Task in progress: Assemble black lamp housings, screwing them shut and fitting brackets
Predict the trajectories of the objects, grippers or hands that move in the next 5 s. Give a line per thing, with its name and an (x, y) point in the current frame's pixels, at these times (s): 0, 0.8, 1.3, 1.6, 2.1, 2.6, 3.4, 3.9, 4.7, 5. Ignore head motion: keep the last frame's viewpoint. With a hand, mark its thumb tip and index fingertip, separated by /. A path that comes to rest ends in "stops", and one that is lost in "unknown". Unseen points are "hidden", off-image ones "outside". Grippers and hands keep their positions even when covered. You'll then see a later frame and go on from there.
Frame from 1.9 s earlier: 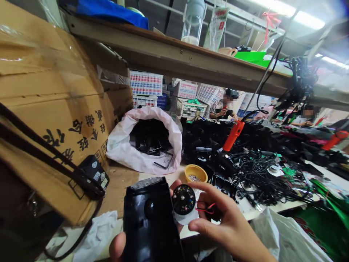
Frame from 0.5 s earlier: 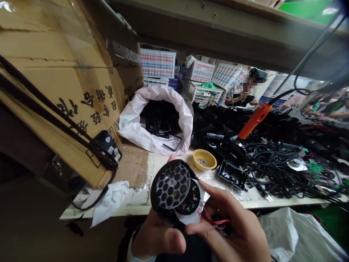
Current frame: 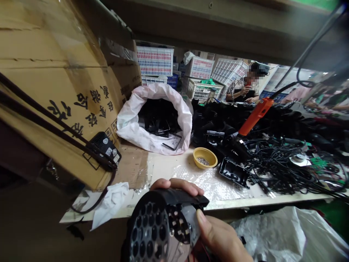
black lamp housing half with honeycomb lens: (161, 226) (174, 185) (169, 179) (176, 187) (177, 186) (177, 186) (181, 184) (164, 177) (163, 179) (163, 180)
LED motor module with wires: (183, 227) (179, 188) (169, 179) (176, 187) (177, 188) (178, 189) (181, 186) (165, 180) (170, 183) (169, 184)
left hand: (144, 217)/(158, 173) (176, 191)/(168, 164) (165, 174)/(163, 160) (169, 180)/(165, 156) (172, 181)/(169, 158) (175, 183)/(171, 158) (187, 186)/(176, 161) (171, 192)/(156, 157) (180, 190)/(145, 159) (181, 189)/(144, 162)
right hand: (193, 204)/(172, 203) (194, 234)/(192, 181) (203, 208)/(203, 218) (212, 209)/(199, 208) (217, 221)/(195, 216) (209, 219)/(190, 213) (203, 215)/(186, 210) (210, 212)/(206, 205) (195, 193)/(182, 194) (187, 192)/(182, 198)

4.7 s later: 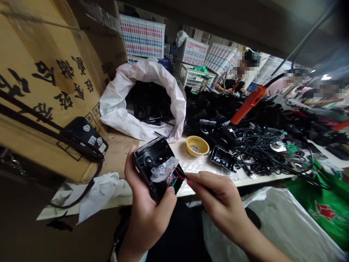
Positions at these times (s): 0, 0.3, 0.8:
left hand: (176, 179)/(136, 148) (177, 178)/(134, 151) (169, 171)/(144, 148)
right hand: (191, 180)/(178, 182) (183, 180)/(178, 186) (186, 186)/(175, 189)

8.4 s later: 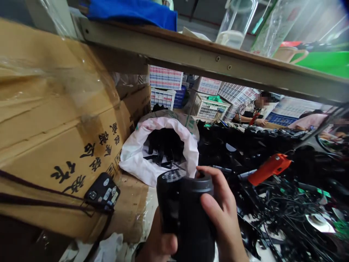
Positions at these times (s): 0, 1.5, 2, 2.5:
black lamp housing half with honeycomb lens: hidden (180, 174) (187, 188) (198, 207)
black lamp housing cover half: (196, 217) (191, 175) (202, 192) (218, 218)
right hand: (201, 196)/(196, 172) (242, 160)/(225, 163) (275, 150)/(248, 157) (214, 167)/(195, 169)

